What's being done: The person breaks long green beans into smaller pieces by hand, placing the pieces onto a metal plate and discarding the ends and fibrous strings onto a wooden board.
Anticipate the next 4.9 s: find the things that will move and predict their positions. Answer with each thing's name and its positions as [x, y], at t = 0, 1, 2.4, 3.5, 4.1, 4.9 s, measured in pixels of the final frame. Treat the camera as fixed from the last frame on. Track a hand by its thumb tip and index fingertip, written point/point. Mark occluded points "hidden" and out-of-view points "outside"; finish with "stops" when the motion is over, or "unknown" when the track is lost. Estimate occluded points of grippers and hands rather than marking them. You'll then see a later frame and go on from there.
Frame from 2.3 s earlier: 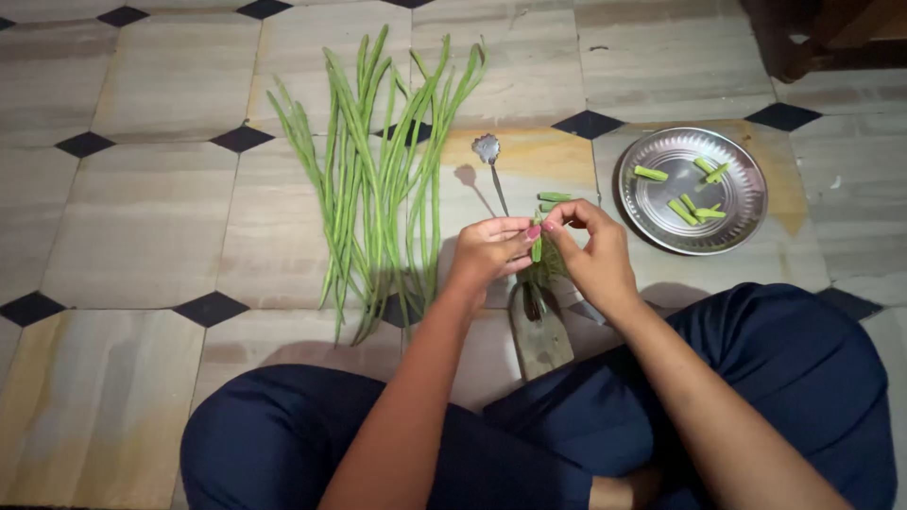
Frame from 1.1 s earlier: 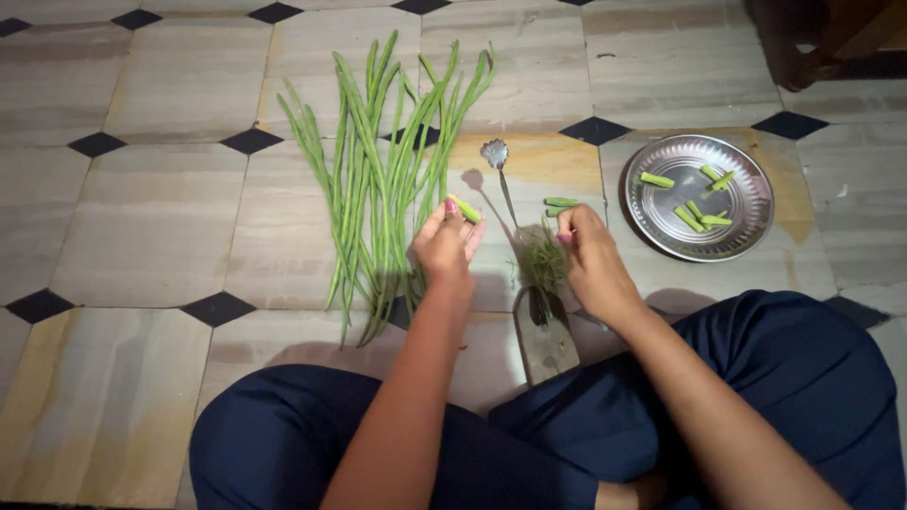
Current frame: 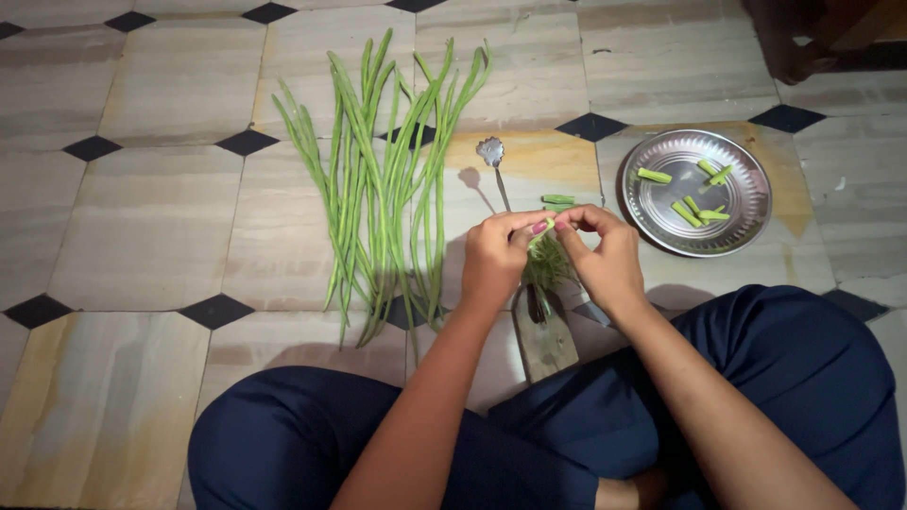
short green bean piece: [543, 229] [546, 233] [541, 235] [512, 219] [522, 228] [524, 226]
left hand: [533, 226]/[549, 210] [526, 234]/[550, 217] [528, 230]/[545, 218] [509, 214]/[515, 199] [515, 225]/[517, 214] [519, 222]/[521, 213]
right hand: [560, 225]/[562, 219] [560, 231]/[552, 228] [562, 230]/[547, 234] [557, 239]/[561, 238] [542, 248]/[541, 236] [544, 249]/[539, 233]

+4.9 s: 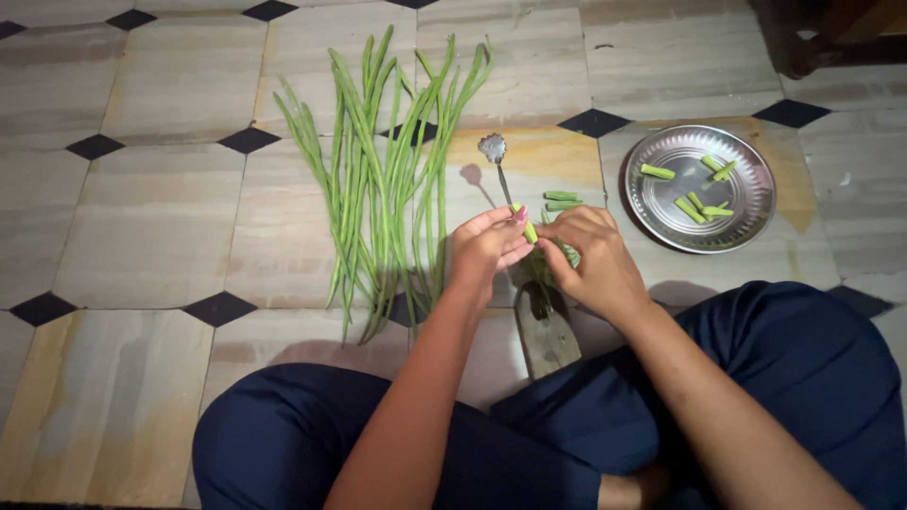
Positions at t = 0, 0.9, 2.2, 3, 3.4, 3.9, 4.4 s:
short green bean piece: [524, 224] [524, 226] [535, 237] [535, 242] [538, 247] [539, 250] [537, 264]
left hand: [519, 220]/[521, 211] [523, 218]/[521, 214] [530, 229]/[530, 224] [533, 232]/[537, 227] [536, 236]/[540, 232] [537, 240]/[545, 236] [539, 252]/[548, 254]
right hand: [544, 247]/[539, 231] [540, 250]/[541, 239] [544, 250]/[550, 236] [557, 234]/[554, 217] [553, 236]/[553, 223] [551, 238]/[552, 222] [557, 252]/[549, 237]

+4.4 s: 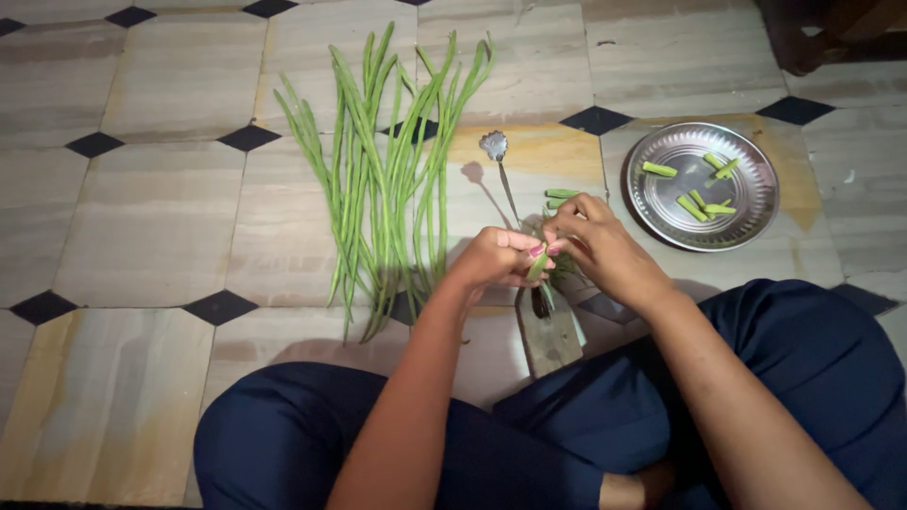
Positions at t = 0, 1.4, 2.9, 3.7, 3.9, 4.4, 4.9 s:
short green bean piece: [539, 262] [539, 257] [521, 220] [543, 249] [540, 254] [540, 256] [514, 235]
left hand: [540, 250]/[550, 253] [537, 251]/[547, 245] [516, 214]/[526, 200] [542, 234]/[553, 229] [540, 239]/[552, 238] [539, 242]/[550, 243] [508, 221]/[517, 217]
right hand: [558, 250]/[550, 235] [558, 244]/[554, 234] [574, 223]/[571, 214] [559, 235]/[560, 221] [558, 240]/[559, 225] [559, 244]/[557, 228] [539, 255]/[545, 248]

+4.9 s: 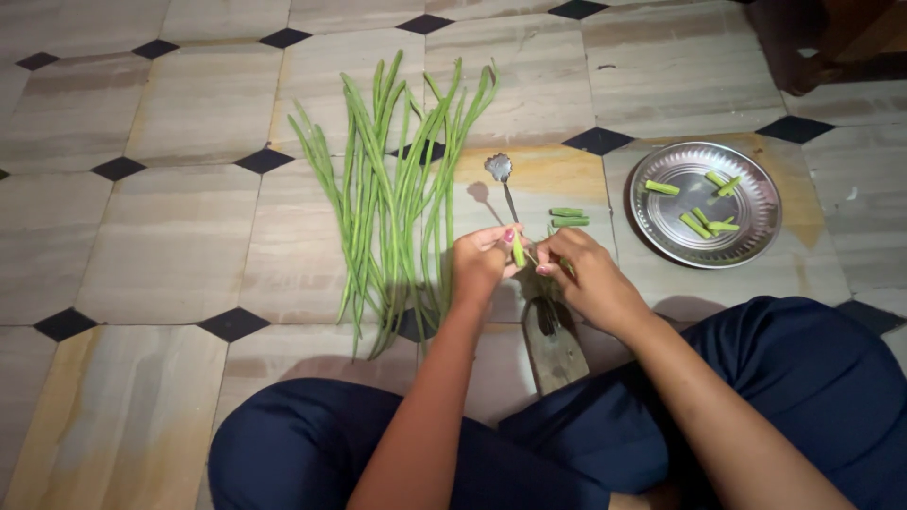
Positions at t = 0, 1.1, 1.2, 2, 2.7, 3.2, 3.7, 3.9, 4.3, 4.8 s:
short green bean piece: [517, 248] [515, 239] [520, 242] [542, 264] [536, 277] [532, 282] [534, 284] [533, 287] [535, 283] [502, 253]
left hand: [510, 234]/[519, 230] [513, 236]/[521, 217] [518, 239]/[528, 220] [544, 256]/[551, 244] [538, 266]/[553, 266] [536, 267]/[552, 271] [540, 271]/[553, 273] [537, 271]/[551, 274] [539, 270]/[543, 274] [499, 247]/[508, 231]
right hand: [540, 269]/[547, 261] [570, 239]/[566, 234] [565, 244]/[565, 235] [559, 250]/[557, 238] [563, 265]/[550, 249] [557, 272]/[548, 261] [557, 272]/[549, 258] [555, 275]/[548, 262] [556, 284]/[545, 261] [546, 289]/[542, 278]

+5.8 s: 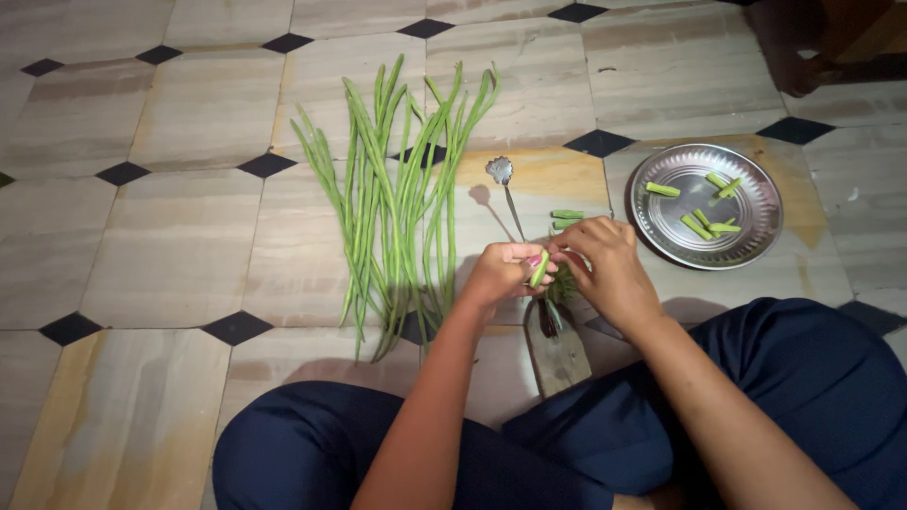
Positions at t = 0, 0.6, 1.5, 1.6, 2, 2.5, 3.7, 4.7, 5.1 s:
short green bean piece: [540, 268] [541, 276] [504, 243] [482, 232] [507, 237] [542, 267] [541, 278] [472, 228] [521, 243]
left hand: [538, 259]/[552, 257] [546, 267]/[553, 267] [501, 243]/[505, 216] [483, 231]/[480, 204] [505, 234]/[509, 214] [539, 257]/[549, 244] [540, 276]/[550, 266] [468, 224]/[469, 203] [518, 237]/[526, 223]
right hand: [559, 260]/[555, 248] [568, 275]/[554, 256] [549, 282]/[549, 273] [552, 287]/[556, 277] [576, 254]/[572, 250] [555, 255]/[552, 245] [559, 281]/[556, 260] [549, 279]/[550, 271] [573, 255]/[568, 247]

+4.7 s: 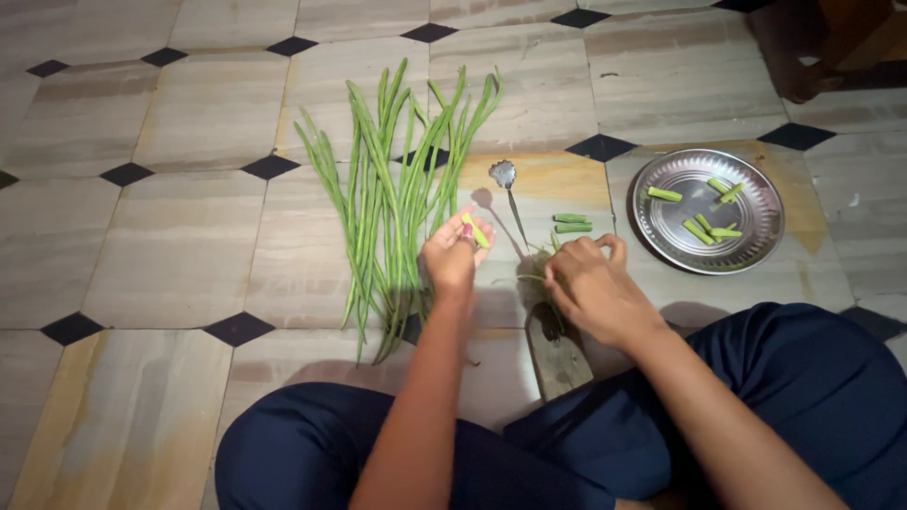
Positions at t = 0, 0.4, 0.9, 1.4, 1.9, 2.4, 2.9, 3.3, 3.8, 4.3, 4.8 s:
short green bean piece: [475, 231] [524, 246] [544, 270] [545, 274] [537, 268] [528, 258] [530, 263] [531, 261] [530, 259] [539, 264] [532, 269]
left hand: [471, 227]/[472, 205] [520, 240]/[529, 226] [538, 267]/[553, 255] [547, 263]/[556, 258] [536, 258]/[544, 249] [525, 250]/[527, 240] [528, 254]/[531, 246] [525, 255]/[530, 243] [526, 247]/[527, 239] [535, 259]/[535, 241] [530, 260]/[531, 245]
right hand: [552, 283]/[553, 274] [576, 258]/[572, 251] [561, 261]/[553, 249] [561, 264]/[554, 251] [547, 285]/[537, 250] [546, 278]/[545, 266] [549, 280]/[549, 272] [545, 276]/[547, 260] [547, 273]/[548, 263] [549, 275]/[555, 259] [590, 247]/[588, 239]

